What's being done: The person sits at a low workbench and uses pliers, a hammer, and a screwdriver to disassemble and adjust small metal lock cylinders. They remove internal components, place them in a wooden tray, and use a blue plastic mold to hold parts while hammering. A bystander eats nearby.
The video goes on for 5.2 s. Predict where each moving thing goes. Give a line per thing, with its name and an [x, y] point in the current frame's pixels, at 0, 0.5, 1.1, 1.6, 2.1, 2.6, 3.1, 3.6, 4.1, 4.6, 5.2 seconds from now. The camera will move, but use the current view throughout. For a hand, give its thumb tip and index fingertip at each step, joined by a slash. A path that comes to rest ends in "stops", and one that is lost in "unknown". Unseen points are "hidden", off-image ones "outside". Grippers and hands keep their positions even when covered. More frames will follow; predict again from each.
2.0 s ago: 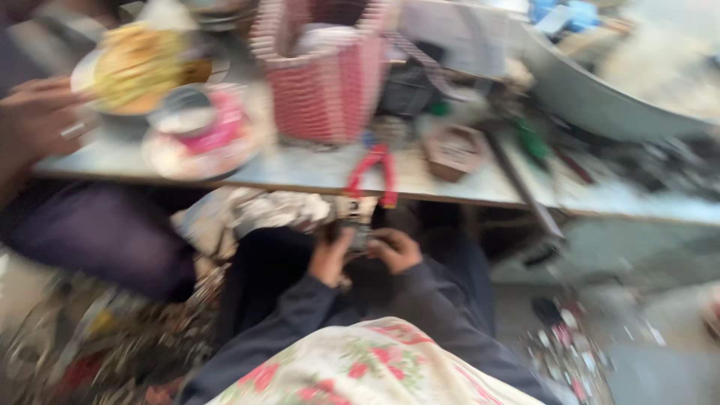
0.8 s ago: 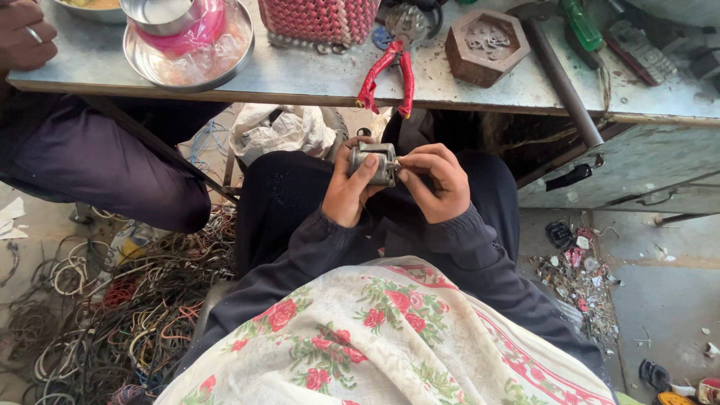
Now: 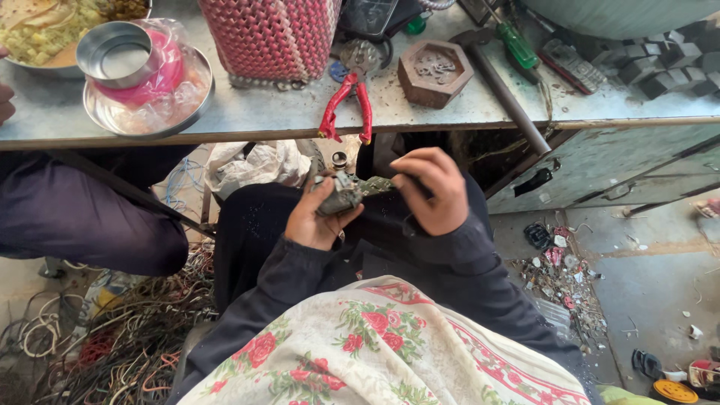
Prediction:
grey metal cylindrical housing: [339, 195] [310, 190] [315, 175] [295, 185] [271, 189] [265, 198] [268, 199] [271, 193] [267, 194] [269, 200] [277, 188]
red-handled pliers: [351, 96] [351, 96] [386, 82] [378, 212] [358, 240] [343, 259] [329, 264] [335, 243] [338, 236] [339, 256] [338, 246]
left hand: [326, 184]/[333, 173] [281, 161]/[304, 164] [286, 159]/[302, 160] [274, 166]/[275, 165] [269, 173]/[259, 174] [279, 189]/[262, 191] [285, 186]/[270, 180] [289, 180]/[275, 170] [287, 201]/[253, 152] [212, 227]/[274, 144] [287, 185]/[292, 164]
right hand: [398, 178]/[400, 165] [380, 128]/[385, 117] [398, 90]/[408, 88] [383, 231]/[371, 208] [381, 253]/[343, 251] [375, 262]/[320, 270] [343, 274]/[312, 266] [335, 272]/[323, 253] [338, 262]/[328, 246] [340, 286]/[329, 276] [337, 275]/[329, 262]

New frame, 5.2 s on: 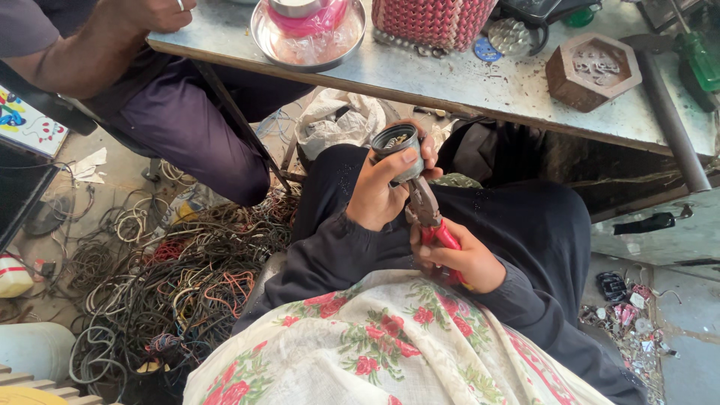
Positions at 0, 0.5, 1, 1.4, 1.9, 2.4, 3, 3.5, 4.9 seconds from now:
grey metal cylindrical housing: [398, 153] [395, 158] [440, 240] [455, 259] [470, 254] [445, 186] [455, 132] [487, 114] [480, 107]
red-handled pliers: [435, 227] [435, 210] [421, 207] [411, 205] [460, 202] [518, 198] [690, 215] [534, 170] [671, 111]
left hand: [411, 152]/[419, 133] [413, 156]/[408, 136] [467, 263]/[460, 211] [477, 292]/[479, 229] [480, 268]/[482, 221] [457, 193]/[451, 154] [471, 154]/[435, 50] [499, 146]/[500, 31] [456, 75]/[485, 83]
right hand: [422, 255]/[416, 240] [429, 226]/[428, 207] [429, 238]/[428, 206] [428, 236]/[426, 204] [429, 227]/[426, 194] [488, 228]/[501, 186] [563, 177]/[575, 142] [565, 190]/[565, 148] [628, 122]/[675, 87]

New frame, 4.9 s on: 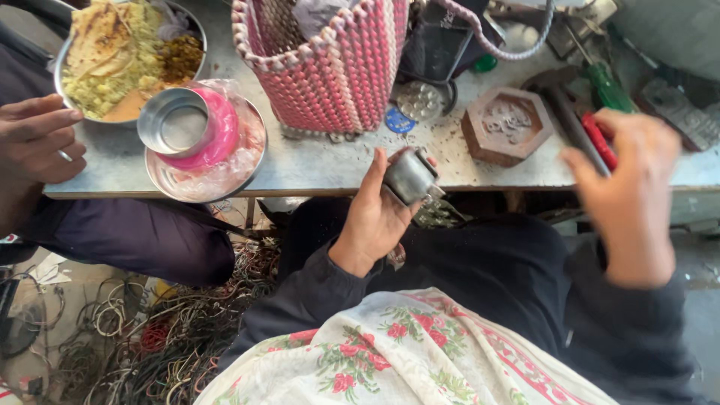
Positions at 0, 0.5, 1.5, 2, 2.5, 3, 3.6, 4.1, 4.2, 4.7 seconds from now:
grey metal cylindrical housing: [411, 175] [442, 193] [564, 165] [559, 156] [559, 159] [575, 141] [568, 136] stops
pink and white woven basket: [324, 64] [324, 64] [324, 64] [321, 37] [319, 18] [332, 24] [329, 36] [323, 37] [319, 35] [268, 7]
left hand: [378, 153]/[410, 150] [414, 175]/[433, 163] [419, 98]/[365, 25] unknown
right hand: [557, 162]/[592, 125] [441, 224]/[463, 179] [538, 178]/[576, 145] [530, 167]/[579, 153] [531, 167]/[574, 153] [554, 157]/[599, 132] [553, 160]/[613, 111] [558, 176]/[608, 142] [568, 180]/[616, 149] [551, 169]/[562, 158]

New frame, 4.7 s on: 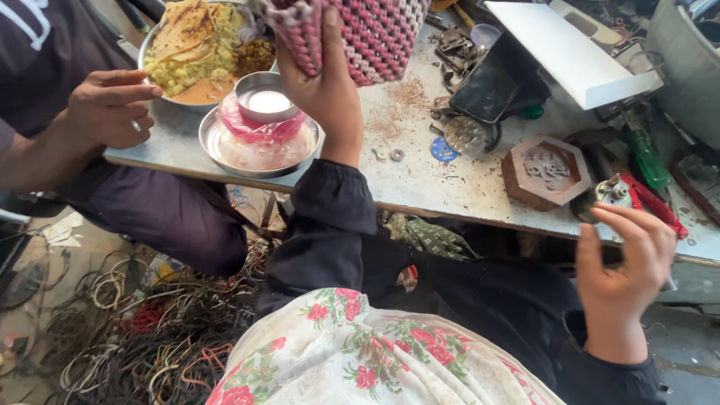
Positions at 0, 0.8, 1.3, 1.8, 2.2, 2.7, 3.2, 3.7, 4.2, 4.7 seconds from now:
pink and white woven basket: [354, 34] [362, 49] [365, 55] [358, 60] [344, 55] [348, 45] [375, 25] [379, 41] [375, 119] [375, 119]
small silver knob with shaft: hidden hidden hidden hidden hidden hidden [473, 72] [480, 108] [497, 228] [492, 286]
black smartphone: [493, 81] [510, 46] [555, 47] hidden hidden hidden hidden hidden hidden hidden
dark leather wallet: [526, 92] [516, 87] [511, 85] [501, 71] hidden hidden hidden [516, 89] stops
left hand: [330, 19]/[308, 6] [350, 67]/[325, 47] [348, 70]/[329, 57] [340, 72]/[324, 62] [336, 73]/[314, 65] [347, 75]/[289, 60] [399, 83]/[341, 44] [375, 96]/[325, 67] [431, 186]/[400, 144] [481, 297]/[488, 257]
right hand: [584, 224]/[597, 215] [489, 103]/[476, 81] [551, 80]/[536, 53] [509, 102]/[498, 87] [493, 68]/[478, 32] [494, 58]/[490, 46] [472, 83]/[471, 54] [480, 120]/[483, 98] [489, 241]/[505, 210] [490, 304]/[510, 277]

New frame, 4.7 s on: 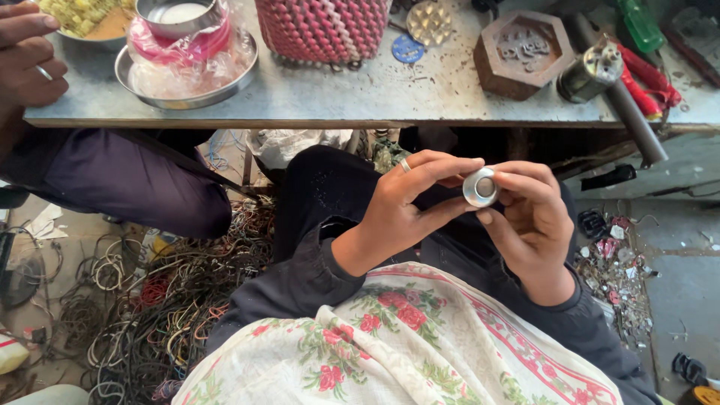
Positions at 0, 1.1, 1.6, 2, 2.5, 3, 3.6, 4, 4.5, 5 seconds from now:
grey metal cylindrical housing: [591, 72] [591, 72] [591, 72] [591, 72] [591, 72] [591, 72] [592, 66] [713, 65] outside outside
small silver knob with shaft: [481, 188] [462, 199] [476, 222] [466, 206] [469, 210] [442, 178] [471, 104] [531, 46] [524, 49] [515, 47]
left hand: [471, 201]/[474, 156] [460, 225]/[466, 181] [475, 238]/[478, 208] [469, 230]/[471, 189] [470, 231]/[473, 193] [449, 198]/[440, 166] [482, 118]/[488, 93] [536, 61]/[542, 33] [529, 66]/[521, 33] [520, 60]/[509, 35]
right hand: [482, 208]/[500, 174] [491, 214]/[505, 191] [487, 221]/[493, 209] [482, 215]/[489, 199] [485, 216]/[489, 211] [522, 171]/[524, 173] [565, 82]/[619, 31] [687, 73]/outside [595, 89]/[611, 65] [537, 55]/[533, 33]

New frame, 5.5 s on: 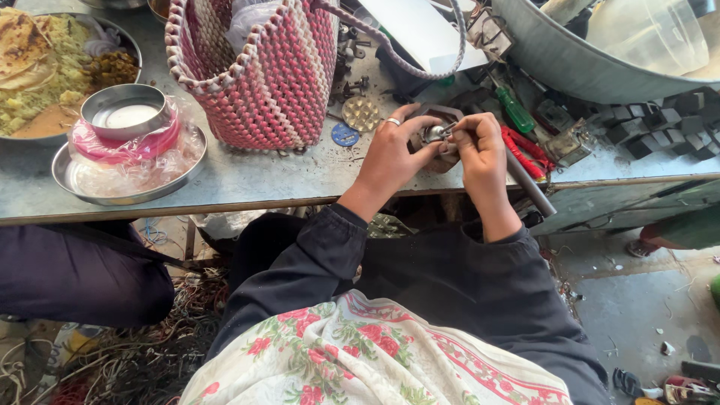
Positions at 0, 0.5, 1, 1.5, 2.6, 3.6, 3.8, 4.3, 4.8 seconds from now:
small silver knob with shaft: [435, 133] [438, 140] [444, 130] [440, 114] [450, 135] [439, 129] stops
left hand: [441, 147]/[434, 120] [442, 152]/[443, 128] [458, 151]/[452, 119] [451, 132]/[444, 103] [458, 152]/[457, 121] [454, 138]/[448, 109] [453, 137]/[447, 111] [449, 137]/[445, 108] [434, 120]/[416, 80]
right hand: [459, 129]/[456, 127] [511, 118]/[511, 120] [461, 133]/[463, 134] [473, 135]/[473, 136] [470, 143]/[474, 144] [452, 120]/[453, 123] [450, 123]/[451, 124] [446, 123]/[444, 117] [440, 134]/[451, 117]

